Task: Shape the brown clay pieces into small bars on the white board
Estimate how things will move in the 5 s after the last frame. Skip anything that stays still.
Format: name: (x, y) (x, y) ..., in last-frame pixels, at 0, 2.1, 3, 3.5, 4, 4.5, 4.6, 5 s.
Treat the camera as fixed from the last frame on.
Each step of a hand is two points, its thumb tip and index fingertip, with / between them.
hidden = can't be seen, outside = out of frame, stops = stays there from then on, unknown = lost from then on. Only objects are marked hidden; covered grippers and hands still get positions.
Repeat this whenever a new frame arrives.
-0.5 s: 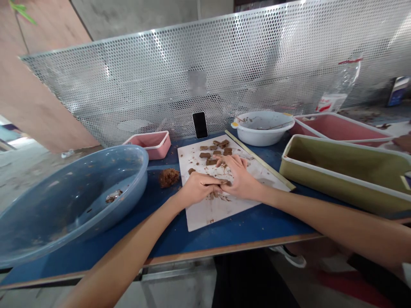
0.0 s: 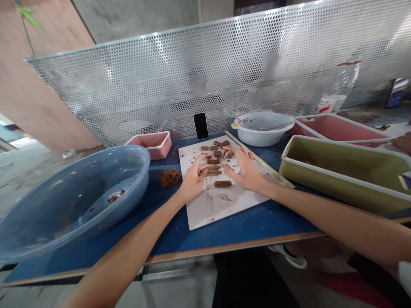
left hand: (213, 166)/(212, 155) (212, 161)/(220, 151) (204, 163)/(205, 156) (202, 164)/(204, 155) (203, 165)/(205, 155) (202, 165)/(205, 155) (202, 165)/(206, 156) (204, 165)/(209, 159)
right hand: (224, 167)/(222, 151) (209, 176)/(208, 159) (219, 170)/(221, 181) (217, 172)/(218, 179) (219, 171)/(220, 176) (225, 187)/(218, 186) (229, 191)/(217, 182) (233, 193)/(225, 192)

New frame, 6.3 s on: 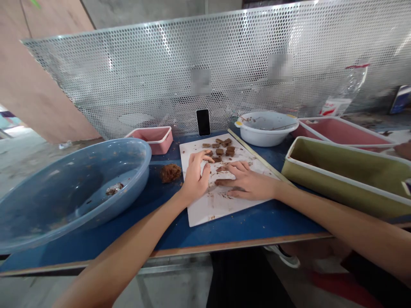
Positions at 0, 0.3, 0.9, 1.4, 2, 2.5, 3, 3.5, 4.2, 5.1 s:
right hand: (225, 194)/(215, 185) (226, 191)/(216, 184) (226, 191)/(216, 184) (226, 192)/(217, 185) (228, 189)/(217, 185) (223, 183)/(215, 180) (222, 191)/(216, 184) (223, 194)/(216, 185) (223, 193)/(216, 180) (234, 186)/(231, 188)

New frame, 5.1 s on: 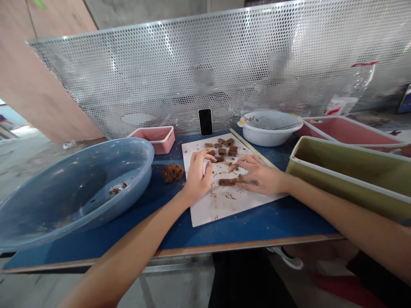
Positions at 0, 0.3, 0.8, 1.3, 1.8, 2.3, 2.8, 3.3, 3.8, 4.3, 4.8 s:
right hand: (237, 186)/(234, 187) (237, 186)/(235, 188) (240, 189)/(238, 189) (238, 191)/(228, 188) (237, 188)/(225, 181) (235, 196)/(222, 189) (230, 193)/(218, 181) (229, 190)/(219, 178) (234, 190)/(222, 183) (233, 188)/(224, 184) (231, 190)/(220, 185)

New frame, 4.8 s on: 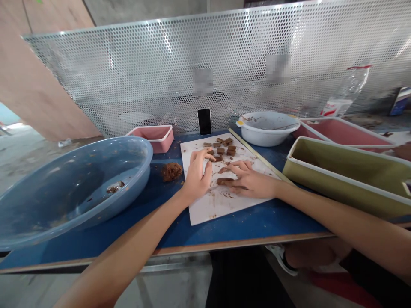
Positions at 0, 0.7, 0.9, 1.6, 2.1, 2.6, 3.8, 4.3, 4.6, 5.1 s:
left hand: (210, 161)/(214, 152) (210, 162)/(213, 151) (209, 161)/(212, 151) (227, 185)/(224, 182) (228, 184)/(223, 182) (224, 184)/(218, 182) (207, 161)/(213, 162) stops
right hand: (229, 189)/(218, 184) (228, 187)/(221, 185) (228, 187)/(218, 182) (226, 183)/(228, 181) (226, 182)/(229, 183) unknown

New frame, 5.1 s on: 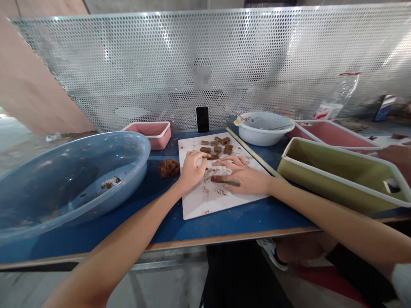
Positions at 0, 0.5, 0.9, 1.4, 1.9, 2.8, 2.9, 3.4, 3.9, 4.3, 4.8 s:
small brown clay lump: (191, 164) (191, 164) (191, 164) (190, 160) (190, 156) (188, 155) (188, 155) (189, 155) (190, 155) (206, 166) (202, 166)
left hand: (205, 159)/(211, 160) (214, 167)/(216, 166) (222, 184)/(218, 180) (213, 165)/(214, 163) (192, 151)/(193, 141) (190, 151)/(192, 144) (191, 151)/(192, 144) (193, 152)/(194, 145) (194, 152)/(196, 146) (207, 152)/(209, 172) (206, 151)/(208, 172)
right hand: (224, 185)/(214, 182) (221, 183)/(221, 178) (221, 181)/(225, 180) (220, 182)/(222, 177) (220, 182)/(223, 178) (225, 181)/(228, 179) (226, 180)/(228, 179) (225, 181)/(227, 175) (222, 182)/(225, 174) (220, 181)/(223, 174) (218, 181)/(222, 173)

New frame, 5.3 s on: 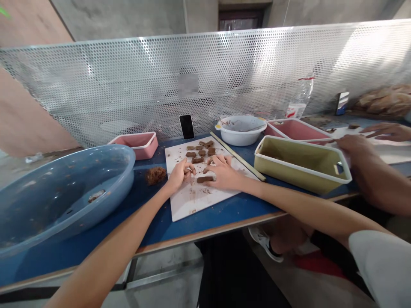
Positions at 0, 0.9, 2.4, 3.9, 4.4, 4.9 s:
small brown clay lump: (187, 170) (184, 169) (176, 168) stops
left hand: (188, 157)/(193, 174) (184, 155)/(191, 171) (205, 184)/(197, 178) (204, 181)/(198, 172) (205, 180)/(198, 171) (203, 177)/(198, 168)
right hand: (201, 183)/(205, 174) (205, 185)/(201, 178) (206, 182)/(206, 172) (206, 179)/(205, 170) stops

